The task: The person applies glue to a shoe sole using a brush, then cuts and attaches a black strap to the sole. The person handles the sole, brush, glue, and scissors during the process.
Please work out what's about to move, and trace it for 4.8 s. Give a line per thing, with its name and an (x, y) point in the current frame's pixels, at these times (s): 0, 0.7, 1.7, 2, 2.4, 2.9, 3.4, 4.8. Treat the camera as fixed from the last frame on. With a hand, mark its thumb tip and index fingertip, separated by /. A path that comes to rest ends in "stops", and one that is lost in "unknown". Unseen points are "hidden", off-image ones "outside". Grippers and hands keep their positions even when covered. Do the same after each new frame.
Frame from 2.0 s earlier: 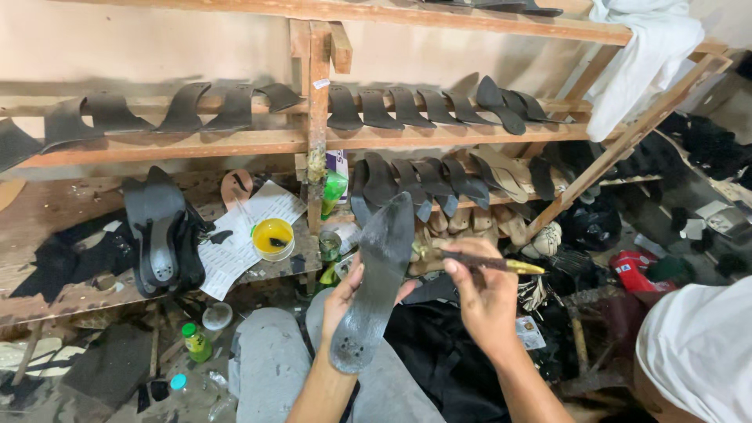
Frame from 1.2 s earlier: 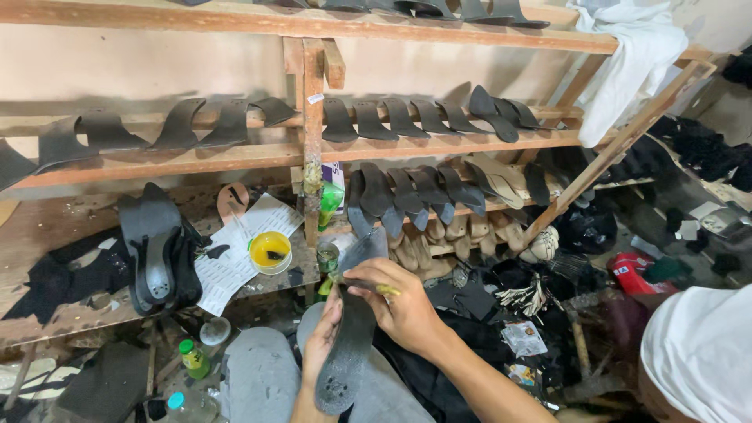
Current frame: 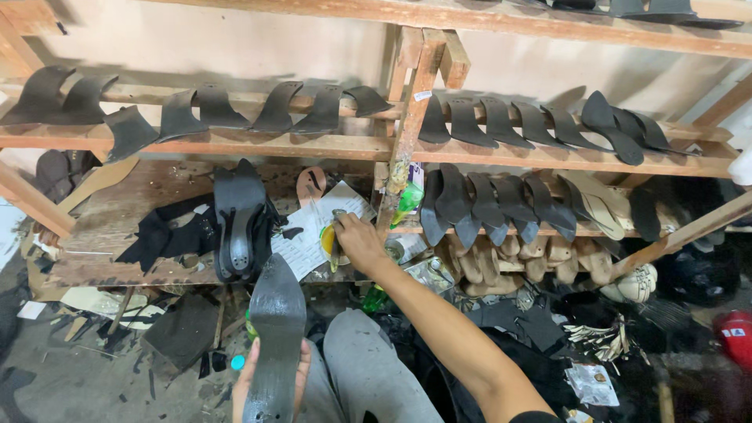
glossy black pointed shoe sole: (276, 338) (272, 328) (193, 233) (208, 226) (192, 241) (189, 242) stops
long black strap: (370, 417) (370, 417) (370, 417) (370, 417) (370, 417) (370, 417) (370, 417) outside
left hand: (255, 341)/(268, 326) (230, 329)/(267, 319) (181, 224)/(194, 222) (193, 217)/(202, 216) (190, 233)/(186, 235) (196, 242)/(146, 230) (235, 301)/(220, 276) (319, 367)/(330, 353)
right hand: (343, 236)/(336, 222) (423, 343)/(422, 323) (412, 336)/(410, 320) (408, 340)/(406, 323) (406, 347)/(404, 329) (408, 349)/(406, 330) (403, 347)/(403, 329) outside

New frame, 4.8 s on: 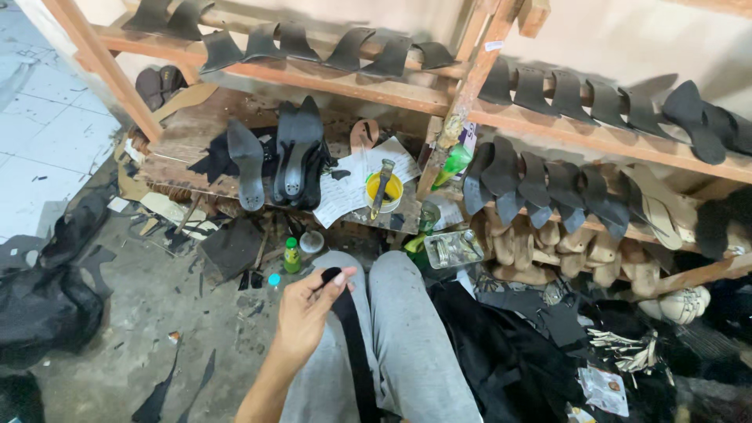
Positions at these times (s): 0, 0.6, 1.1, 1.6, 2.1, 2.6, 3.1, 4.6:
long black strap: (356, 347) (376, 316) (380, 284) (390, 274) (409, 274) (530, 263) (414, 272) (367, 240)
left hand: (341, 278)/(353, 272) (364, 261)/(377, 256) (272, 234)/(289, 224) (242, 211)/(257, 212) (410, 247)/(414, 238) (349, 214)/(359, 207) (253, 208)/(249, 196) (193, 37)/(195, 51)
right hand: outside/(388, 403) (392, 345)/(384, 342) (464, 328)/(461, 323) (518, 328)/(517, 330) (412, 297)/(431, 256) (565, 211)/(551, 199) (416, 279)/(416, 277) (375, 248)/(376, 250)

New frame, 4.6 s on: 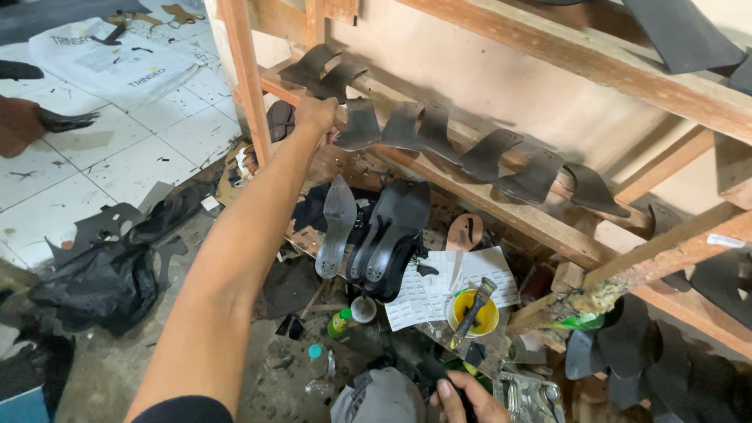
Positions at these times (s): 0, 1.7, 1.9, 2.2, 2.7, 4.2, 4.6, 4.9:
long black strap: (439, 378) (505, 385) (512, 379) (518, 382) (647, 413) outside outside outside
right hand: (444, 385)/(442, 384) (518, 399)/(501, 389) (525, 398)/(507, 387) (531, 399)/(512, 389) (657, 422)/(642, 409) outside outside outside

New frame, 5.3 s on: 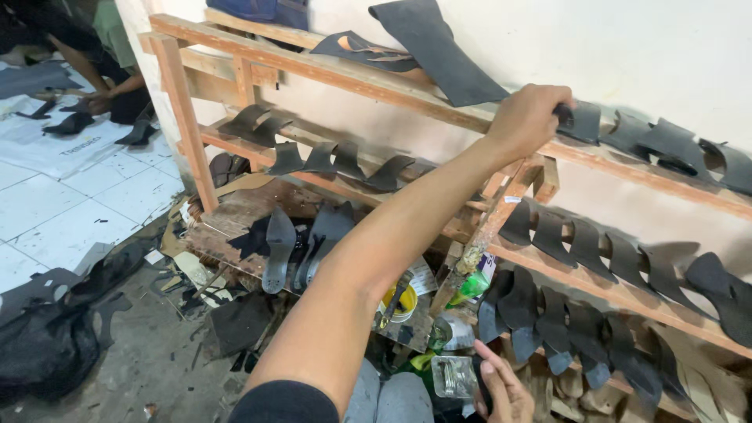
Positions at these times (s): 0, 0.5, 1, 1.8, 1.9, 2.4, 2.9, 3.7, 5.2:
long black strap: (482, 382) (464, 336) (420, 339) (468, 360) (457, 373) (409, 394) (393, 368) outside (419, 415)
matte black pointed shoe sole: (560, 114) (542, 111) (542, 111) (542, 111) (542, 111) (542, 111) (542, 111) hidden hidden
black shoe sole with grey toe: (466, 191) (466, 191) (465, 189) (357, 278) (344, 318) (285, 375) (301, 356) (318, 363) (363, 416)
left hand: (561, 115)/(571, 107) (432, 250)/(452, 234) (466, 217)/(470, 187) (313, 269)/(336, 271) (297, 292)/(322, 295) (254, 350)/(257, 341) (294, 345)/(295, 318) (305, 347)/(317, 334) (366, 408)/(362, 370)
right hand: (483, 365)/(476, 347) (474, 304)/(487, 281) (426, 319)/(430, 304) (469, 354)/(471, 350) (463, 369)/(461, 365) (414, 391)/(416, 381) (374, 372)/(384, 342) (392, 373)/(388, 356) (430, 353)/(416, 348)

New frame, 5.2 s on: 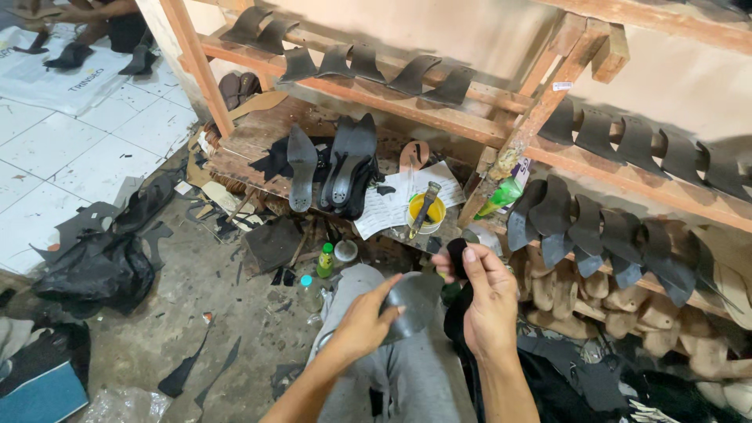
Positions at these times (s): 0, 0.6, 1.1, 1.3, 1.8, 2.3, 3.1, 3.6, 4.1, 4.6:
long black strap: (455, 308) (420, 307) (416, 315) (410, 319) (407, 317) (408, 318) (441, 314) (543, 331) (477, 287) (472, 307)
black shoe sole with grey toe: (399, 311) (379, 333) (379, 333) (379, 333) (379, 333) (379, 333) (400, 325) (409, 321) (408, 263) (400, 262)
red-handled scissors: hidden hidden (489, 354) (457, 330) (447, 316) (445, 320) hidden hidden hidden hidden
left hand: (401, 305)/(396, 274) (421, 228)/(422, 226) (423, 256)/(425, 253) (429, 261)/(428, 264) (424, 254)/(422, 257) (421, 252)/(420, 258) (443, 309)/(446, 297) (410, 330)/(402, 282) (389, 251)/(392, 229) (383, 258)/(380, 224)
right hand: (465, 253)/(451, 249) (418, 397)/(428, 386) (470, 379)/(463, 385) (471, 345)/(436, 343) (455, 337)/(433, 336) (453, 340)/(438, 346) (434, 360)/(449, 323) (623, 288)/(610, 274) (477, 280)/(476, 267) (441, 285)/(446, 266)

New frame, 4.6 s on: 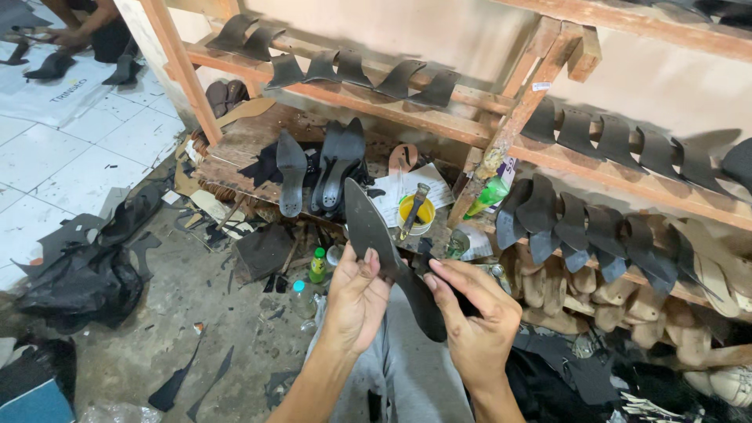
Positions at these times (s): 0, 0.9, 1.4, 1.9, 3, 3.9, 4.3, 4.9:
long black strap: (462, 301) (439, 293) (439, 297) (439, 293) (405, 288) (408, 302) (425, 313) (430, 302)
black shoe sole with grey toe: (391, 261) (386, 281) (385, 284) (383, 280) (371, 275) (368, 273) (380, 263) (389, 249)
left hand: (374, 257)/(370, 224) (376, 259)/(383, 248) (373, 262)/(376, 249) (375, 260)/(377, 247) (349, 249)/(397, 255) (350, 246)/(383, 251) (368, 238)/(397, 251) (390, 248)/(417, 268)
right hand: (432, 281)/(435, 262) (421, 277)/(422, 260) (415, 281)/(417, 262) (411, 274)/(410, 261) (405, 300)/(399, 288) (407, 312)/(402, 297) (406, 314)/(410, 295) (416, 305)/(419, 286)

